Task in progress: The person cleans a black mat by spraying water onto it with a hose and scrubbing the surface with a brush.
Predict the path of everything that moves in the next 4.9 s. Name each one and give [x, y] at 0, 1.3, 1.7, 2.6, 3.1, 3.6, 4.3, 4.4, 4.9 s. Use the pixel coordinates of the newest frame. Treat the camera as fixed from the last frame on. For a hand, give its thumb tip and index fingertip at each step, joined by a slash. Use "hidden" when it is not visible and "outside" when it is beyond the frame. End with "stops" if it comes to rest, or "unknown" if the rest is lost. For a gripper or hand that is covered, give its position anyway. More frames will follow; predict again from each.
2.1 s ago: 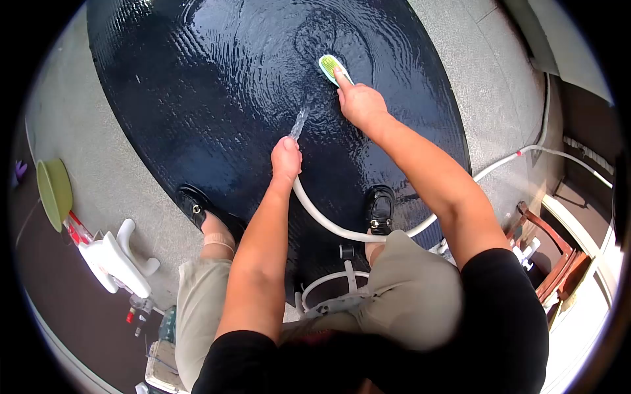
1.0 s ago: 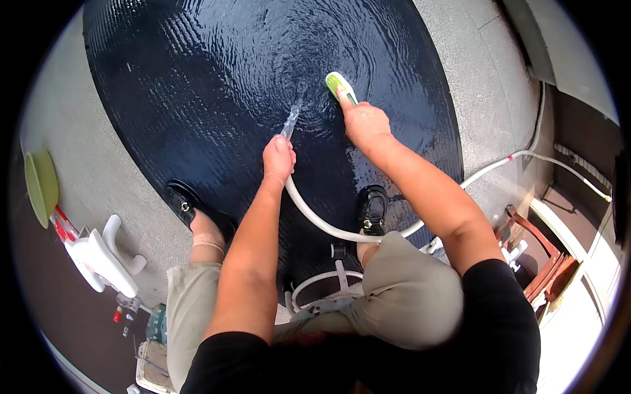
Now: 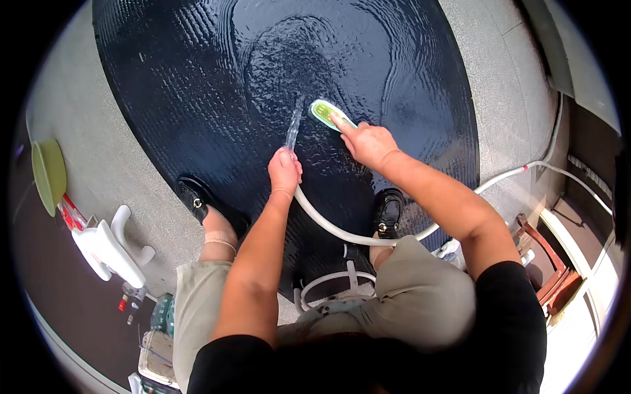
white water hose: [347, 236] [363, 258] [407, 251] [347, 226] [352, 222] [350, 216] [347, 212] stops
green and white scrub brush: [336, 119] [403, 121] [565, 199] [341, 158] [332, 133] [313, 109] [307, 125] [270, 82] [281, 86]
left hand: [285, 152]/[295, 159] [277, 152]/[288, 163] [264, 98]/[280, 110] [288, 148]/[295, 153] [280, 141]/[287, 147] [275, 139]/[284, 146] stops
right hand: [347, 139]/[332, 116] [414, 160]/[409, 112] [548, 256]/[588, 215] [335, 183]/[333, 155] [329, 160]/[321, 133] [313, 138]/[303, 111] [310, 151]/[295, 126] [274, 105]/[263, 82] [284, 111]/[274, 87]

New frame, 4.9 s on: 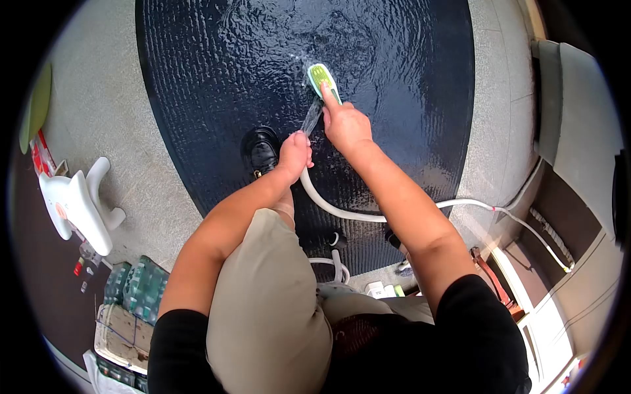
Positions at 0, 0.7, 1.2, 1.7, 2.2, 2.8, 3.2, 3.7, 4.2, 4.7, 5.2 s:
green and white scrub brush: [326, 87] [349, 64] [352, 89] [352, 131] [353, 132] [350, 120] [340, 107] [350, 136] [366, 155] stops
right hand: [326, 112]/[324, 86] [345, 85]/[351, 61] [347, 112]/[355, 87] [329, 81]/[329, 78] [332, 80]/[329, 76] [345, 113]/[361, 88] [342, 117]/[339, 86] [354, 146]/[347, 118] [328, 82]/[330, 80] [324, 82]/[328, 79] [333, 83]/[331, 78]

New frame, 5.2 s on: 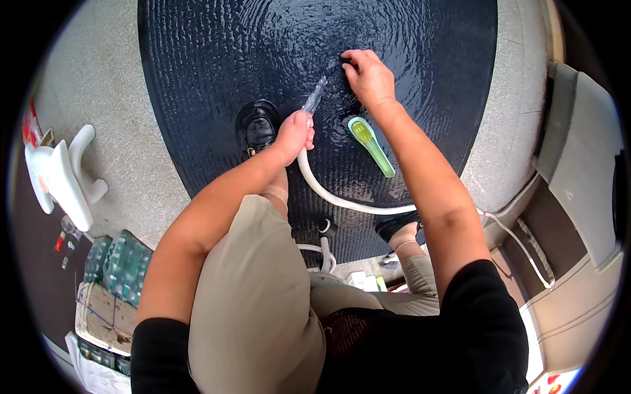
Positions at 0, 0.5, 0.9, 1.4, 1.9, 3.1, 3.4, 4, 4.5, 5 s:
white water hose: [355, 206] [356, 206] [357, 206] [357, 206] [359, 206] [359, 207] [359, 206] [371, 202] stops
left hand: [307, 115]/[311, 124] [306, 115]/[310, 124] [306, 114]/[310, 124] [306, 115]/[310, 125] [307, 115]/[311, 125] [305, 115]/[310, 124] [305, 115]/[310, 124] [329, 108]/[331, 120] [322, 109]/[324, 121] unknown
right hand: [348, 64]/[347, 58] [353, 68]/[348, 64] [351, 64]/[346, 62] [358, 67]/[350, 64] [352, 60]/[350, 58] [344, 58]/[352, 60] [348, 56]/[358, 57] [429, 70]/[430, 68] [429, 66]/[430, 64] [445, 56]/[445, 53]

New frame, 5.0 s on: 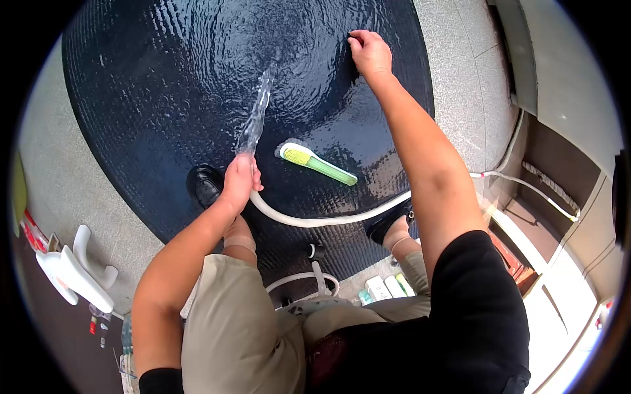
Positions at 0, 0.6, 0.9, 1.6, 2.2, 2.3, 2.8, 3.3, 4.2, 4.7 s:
right hand: [352, 38]/[352, 35] [366, 31]/[366, 32] [348, 35]/[347, 33] [347, 37]/[357, 39] [352, 33]/[361, 38] [349, 36]/[359, 39] [351, 38]/[359, 41] [348, 40]/[352, 41] [352, 33]/[351, 35] [346, 37]/[350, 40]

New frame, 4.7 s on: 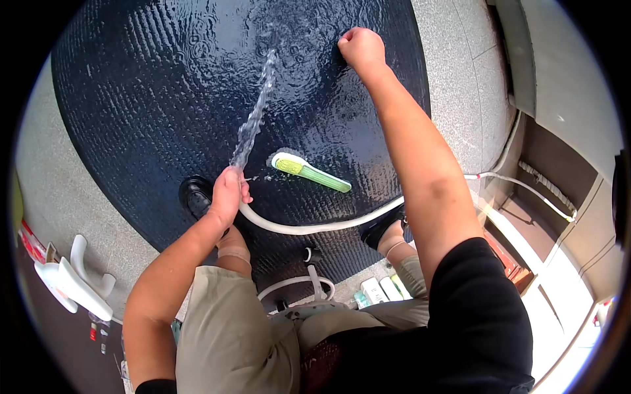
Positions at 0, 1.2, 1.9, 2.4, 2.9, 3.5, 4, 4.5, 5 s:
white water hose: [323, 228] [323, 227] [323, 227] [323, 226] [324, 226] [325, 226] [325, 230] [320, 234] [316, 240]
green and white scrub brush: [308, 171] [308, 171] [308, 171] [308, 171] [308, 171] [308, 171] [308, 171] [325, 178] [306, 156]
left hand: [235, 171]/[244, 177] [237, 169]/[248, 176] [235, 171]/[245, 178] [236, 171]/[245, 177] [236, 171]/[246, 177] [238, 169]/[246, 175] [237, 174]/[246, 179] [236, 165]/[247, 167] [252, 177]/[262, 185]
right hand: [340, 40]/[344, 42] [335, 37]/[342, 43] [339, 34]/[343, 37] [340, 37]/[340, 41] [356, 40]/[353, 41] [366, 28]/[359, 33] [339, 120]/[348, 101] [325, 197]/[329, 172] [307, 177]/[318, 148]

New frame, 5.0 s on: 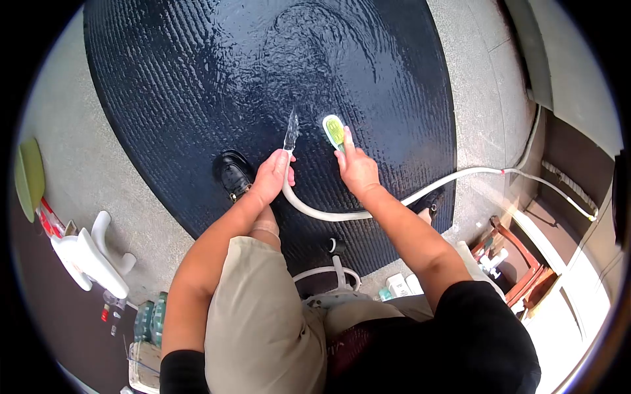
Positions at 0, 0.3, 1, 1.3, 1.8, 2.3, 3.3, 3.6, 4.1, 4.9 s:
white water hose: [345, 217] [344, 215] [339, 215] [337, 213] [354, 217] [354, 215] [362, 212] [361, 211] [371, 198] [372, 198]
green and white scrub brush: [337, 136] [321, 74] [300, 114] [331, 163] [306, 97] [288, 57] [338, 72] [357, 123] [354, 80] [351, 55]
left hand: [285, 152]/[294, 161] [283, 151]/[290, 161] [264, 139]/[279, 151] [259, 136]/[270, 141] [281, 138]/[283, 133] [288, 137]/[292, 137] [298, 142]/[299, 151] [297, 144]/[299, 152] [303, 112]/[299, 122] [312, 108]/[303, 119]
right hand: [337, 155]/[348, 128] [320, 91]/[334, 68] [301, 132]/[312, 105] [344, 196]/[342, 172] [322, 132]/[319, 105] [298, 86]/[300, 60] [346, 105]/[350, 80] [363, 157]/[367, 131] [360, 114]/[366, 89] [358, 88]/[363, 64]

